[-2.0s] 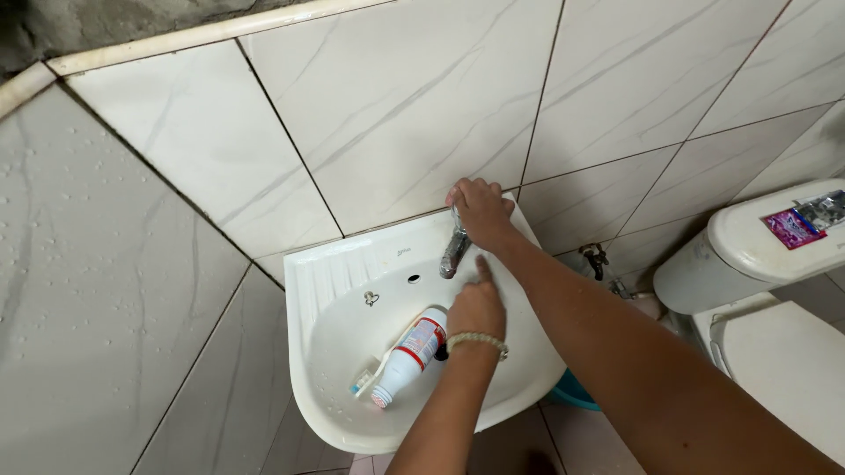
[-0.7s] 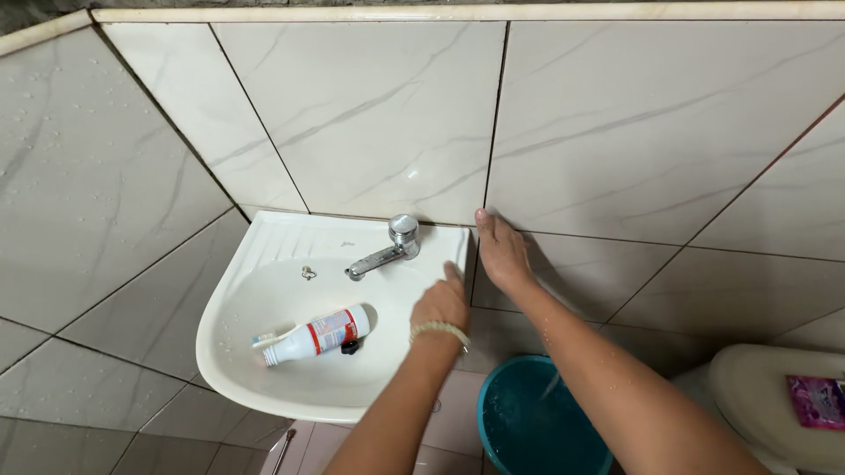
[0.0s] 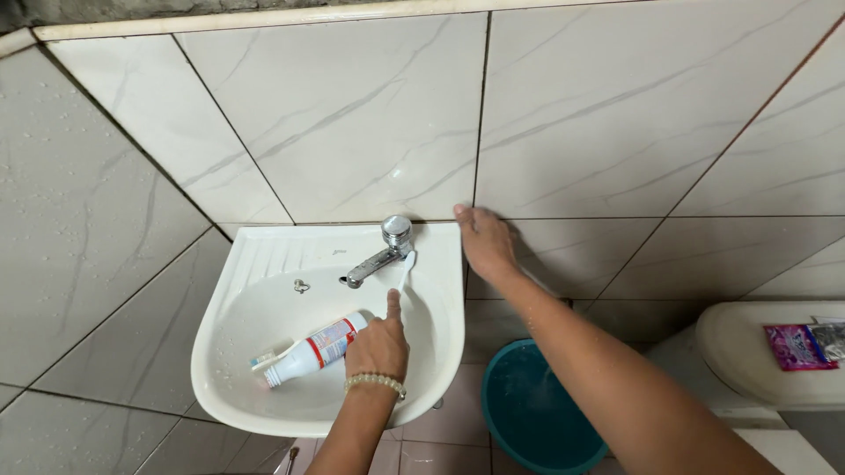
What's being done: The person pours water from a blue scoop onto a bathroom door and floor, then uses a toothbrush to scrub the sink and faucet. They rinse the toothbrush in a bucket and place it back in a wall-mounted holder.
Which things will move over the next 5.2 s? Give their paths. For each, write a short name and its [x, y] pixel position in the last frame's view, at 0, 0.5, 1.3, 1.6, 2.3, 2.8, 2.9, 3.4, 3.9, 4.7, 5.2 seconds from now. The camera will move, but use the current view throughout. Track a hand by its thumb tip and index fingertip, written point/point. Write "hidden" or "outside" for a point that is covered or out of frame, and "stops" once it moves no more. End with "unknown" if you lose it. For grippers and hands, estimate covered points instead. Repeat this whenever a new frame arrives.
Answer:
white and blue toothbrush: [401, 282] [371, 282] [415, 264] [423, 281] [421, 260] [426, 271] [414, 264] [466, 253] [463, 247] [554, 327] [535, 314]
left hand: [386, 332]/[385, 288] [369, 320]/[358, 282] [403, 301]/[403, 265] [399, 328]/[406, 286] [402, 290]/[403, 259] [407, 306]/[410, 271] [397, 301]/[401, 266] [441, 292]/[451, 258] [446, 288]/[454, 255] [522, 335]/[522, 336] [508, 328]/[508, 325]
right hand: [458, 205]/[465, 222] [434, 221]/[447, 223] [445, 215]/[461, 232] [446, 215]/[462, 239] [447, 218]/[458, 237] [450, 223]/[462, 243] [452, 222]/[463, 241] [529, 240]/[525, 261] [511, 264]/[513, 261] [555, 341]/[557, 329] [531, 326]/[535, 329]

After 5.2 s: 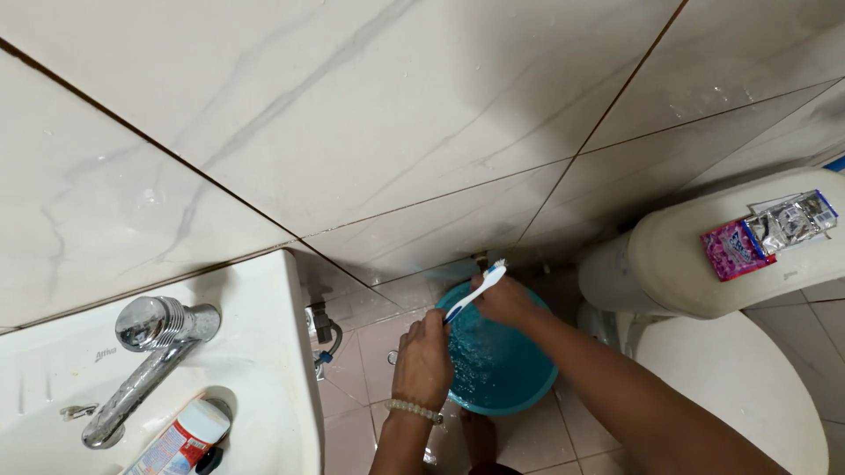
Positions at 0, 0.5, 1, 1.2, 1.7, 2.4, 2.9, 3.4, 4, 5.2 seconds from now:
white and blue toothbrush: [469, 298] [466, 300] [458, 305] [427, 292] [305, 322] [286, 396] [274, 414] [293, 447] [216, 450] [244, 437]
small dark metal spigot handle: [483, 267] [483, 263] [492, 293] [496, 308] [509, 354] stops
left hand: [443, 329]/[443, 323] [439, 331]/[437, 325] [439, 342]/[434, 331] [411, 358]/[404, 333] [314, 379]/[291, 345] [295, 459]/[268, 416] [285, 472]/[258, 433] outside/[268, 461] outside outside/[202, 447]
right hand: [474, 292]/[478, 291] [481, 291]/[484, 284] [475, 278]/[478, 272] [444, 280]/[440, 263] [329, 296]/[303, 268] [318, 337]/[304, 312] [287, 381]/[273, 348] [272, 392]/[271, 343] [285, 387]/[287, 336] [282, 393]/[294, 336]

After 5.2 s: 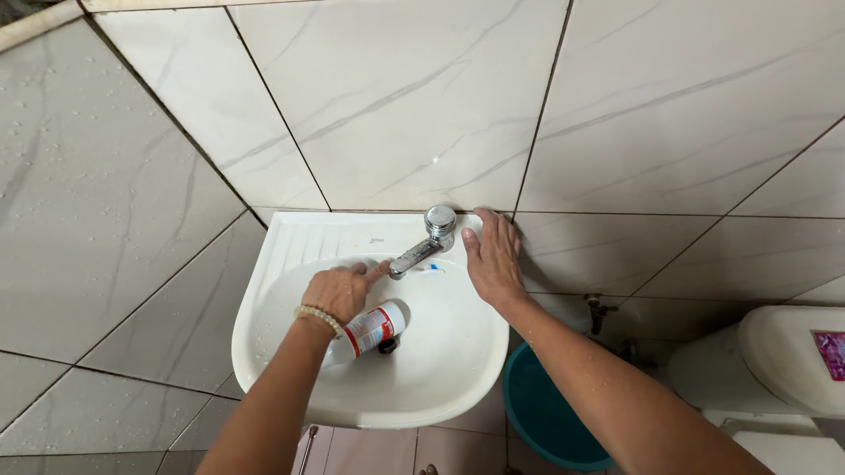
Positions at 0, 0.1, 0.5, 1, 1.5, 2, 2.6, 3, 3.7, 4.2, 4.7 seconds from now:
white and blue toothbrush: [412, 269] [402, 270] [368, 239] [356, 213] [341, 204] [335, 207] [353, 202] [342, 199] [366, 203] [360, 202] [357, 209]
left hand: [356, 286]/[387, 264] [347, 279]/[377, 260] [349, 257]/[350, 241] [336, 213]/[339, 215] [329, 206]/[329, 203] [324, 207]/[324, 210] [339, 205]/[341, 202] [326, 199]/[327, 195] [348, 206]/[348, 205] [348, 206]/[346, 206] [342, 212]/[335, 218]
right hand: [465, 232]/[477, 210] [466, 230]/[478, 210] [463, 229]/[474, 209] [424, 217]/[438, 197] [405, 198]/[422, 176] [406, 192]/[426, 170] [410, 192]/[429, 171] [437, 187]/[451, 173] stops

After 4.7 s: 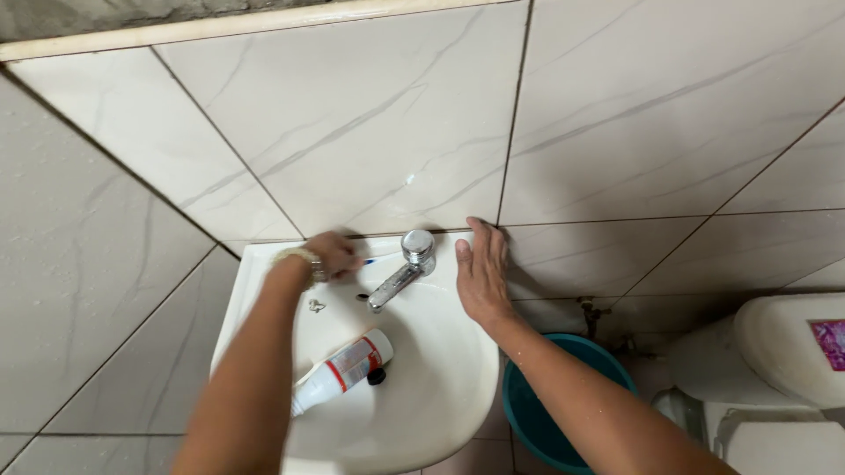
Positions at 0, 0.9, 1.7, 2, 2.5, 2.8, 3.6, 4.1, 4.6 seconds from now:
white and blue toothbrush: [374, 260] [315, 283] [356, 289] [329, 299] [308, 300] [277, 301] [267, 299] [251, 297] [266, 298]
left hand: [359, 266]/[351, 272] [311, 312]/[317, 304] [345, 324]/[348, 325] [333, 328]/[337, 325] [318, 329]/[322, 320] [297, 328]/[299, 323] [268, 318]/[256, 326] [241, 325]/[243, 318] [277, 323]/[270, 307]
right hand: [460, 243]/[471, 221] [460, 243]/[477, 221] [456, 246]/[473, 226] [458, 250]/[472, 230] [456, 251]/[470, 233] [454, 250]/[468, 232] [452, 252]/[468, 235] stops

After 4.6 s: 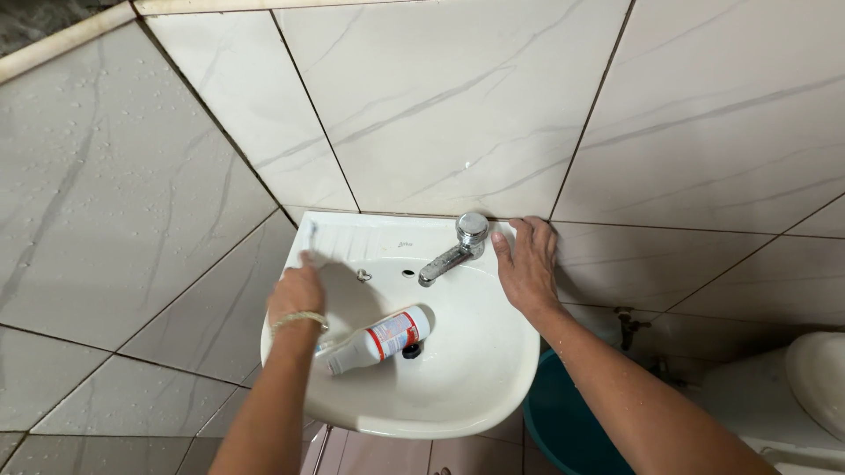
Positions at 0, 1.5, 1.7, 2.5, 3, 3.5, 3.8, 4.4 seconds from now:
white and blue toothbrush: [308, 248] [373, 263] [332, 267] [339, 302] [389, 251] [420, 261] [449, 281] [486, 274]
left hand: [315, 273]/[309, 257] [368, 303]/[357, 270] [333, 309]/[324, 279] [323, 328]/[316, 309] [375, 283]/[368, 256] [401, 309]/[400, 265] [432, 327]/[425, 283] [470, 304]/[466, 268]
right hand: [493, 237]/[512, 224] [500, 238]/[519, 226] [504, 238]/[522, 227] [501, 236]/[521, 225] [507, 236]/[527, 224] [505, 231]/[521, 220] [514, 227]/[519, 219] [522, 224]/[518, 214]

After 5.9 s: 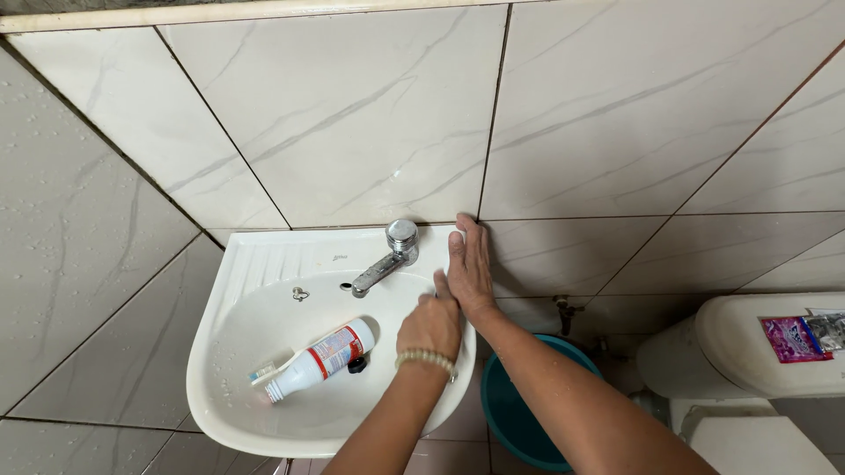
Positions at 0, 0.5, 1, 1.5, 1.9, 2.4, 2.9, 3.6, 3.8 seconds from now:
white and blue toothbrush: [446, 269] [447, 274] [439, 280] [432, 289] [437, 288] [420, 264] [419, 254] [447, 281] [429, 254]
left hand: [435, 307]/[428, 271] [434, 314]/[429, 277] [425, 325]/[421, 283] [418, 328]/[413, 288] [421, 326]/[415, 289] [436, 295]/[409, 271] [439, 295]/[410, 264] [428, 314]/[425, 279] [423, 293]/[417, 261]

